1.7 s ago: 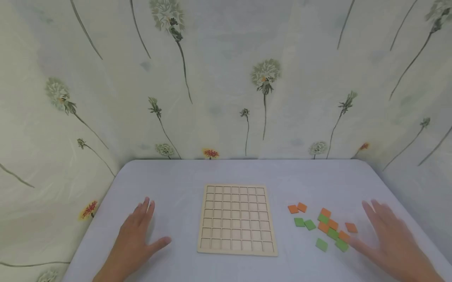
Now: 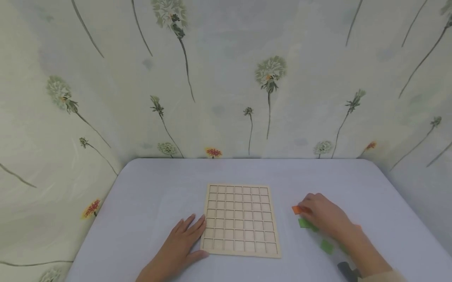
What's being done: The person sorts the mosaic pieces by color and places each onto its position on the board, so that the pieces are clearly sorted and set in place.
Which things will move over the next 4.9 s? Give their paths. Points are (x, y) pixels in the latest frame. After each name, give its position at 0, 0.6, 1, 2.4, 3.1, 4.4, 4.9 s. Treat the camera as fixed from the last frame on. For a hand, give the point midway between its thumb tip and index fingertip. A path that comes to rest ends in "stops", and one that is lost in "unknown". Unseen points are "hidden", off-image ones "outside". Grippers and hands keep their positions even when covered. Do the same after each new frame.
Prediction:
orange square tile: (297, 210) (297, 210) (296, 211) (236, 191) (230, 196) stops
right hand: (305, 211) (305, 208) (303, 209) (246, 188) (239, 191) (271, 189) (293, 196)

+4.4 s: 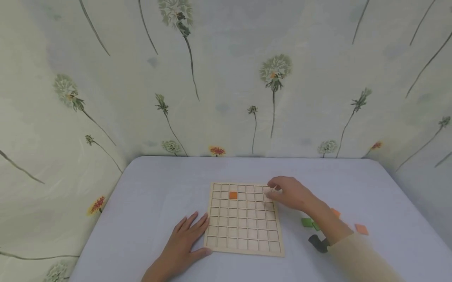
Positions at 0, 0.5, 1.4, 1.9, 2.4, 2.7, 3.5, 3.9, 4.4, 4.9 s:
orange square tile: hidden hidden (313, 211) (311, 211) (308, 210) (297, 203) (260, 188) (247, 188) (242, 194) (242, 195)
right hand: (274, 188) (297, 196) (319, 210) (318, 210) (316, 207) (306, 199) (271, 183) (257, 183) (252, 188) (251, 189)

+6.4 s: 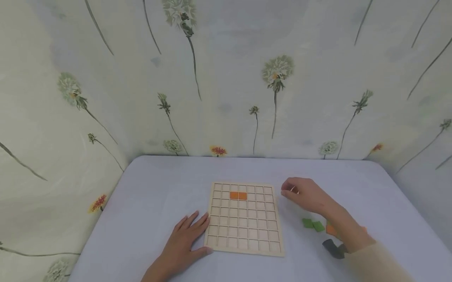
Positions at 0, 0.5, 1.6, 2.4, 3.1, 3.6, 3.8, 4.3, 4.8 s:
orange square tile: hidden hidden (335, 215) (335, 214) (323, 206) (289, 190) (276, 186) (254, 189) (251, 195)
right hand: (288, 191) (314, 199) (340, 212) (341, 212) (330, 202) (299, 187) (285, 183) (262, 185) (259, 190)

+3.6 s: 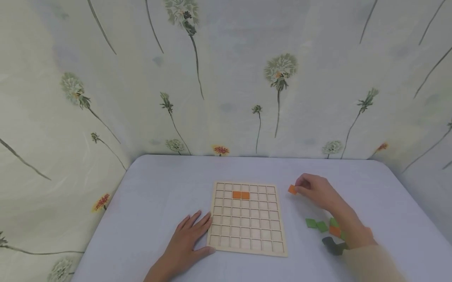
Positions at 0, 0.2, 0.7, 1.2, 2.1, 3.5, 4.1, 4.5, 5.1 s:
orange square tile: (292, 190) (279, 186) (257, 189) (253, 195) stops
orange square tile: (346, 227) (346, 227) (346, 227) (346, 227) (346, 227) hidden (345, 227) (344, 226) (301, 196)
right hand: (302, 187) (288, 183) (265, 185) (262, 190) (275, 196) (343, 217) (348, 224) (346, 220) (307, 193)

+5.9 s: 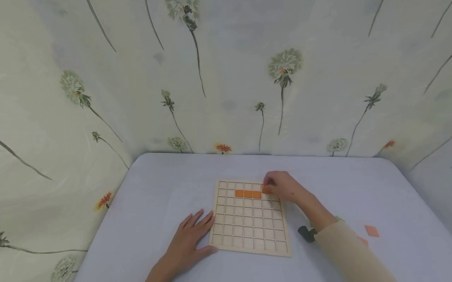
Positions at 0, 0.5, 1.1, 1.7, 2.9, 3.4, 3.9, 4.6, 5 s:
orange square tile: hidden hidden hidden hidden (338, 231) (339, 230) (336, 227) (268, 193) (243, 195)
right hand: (272, 185) (274, 190) (285, 194) (312, 202) (336, 221) (344, 227) (340, 221) (278, 188) (253, 190)

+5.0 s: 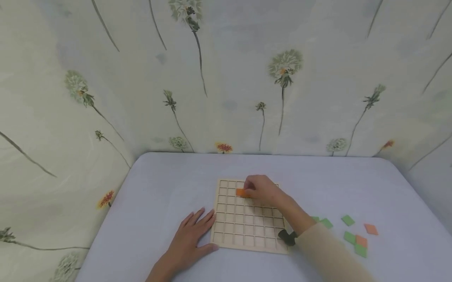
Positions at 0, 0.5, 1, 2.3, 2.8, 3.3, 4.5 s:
orange square tile: (371, 229) (371, 229) (371, 229) hidden hidden hidden (252, 195)
right hand: (253, 189) (248, 191) (249, 195) (350, 204) unknown

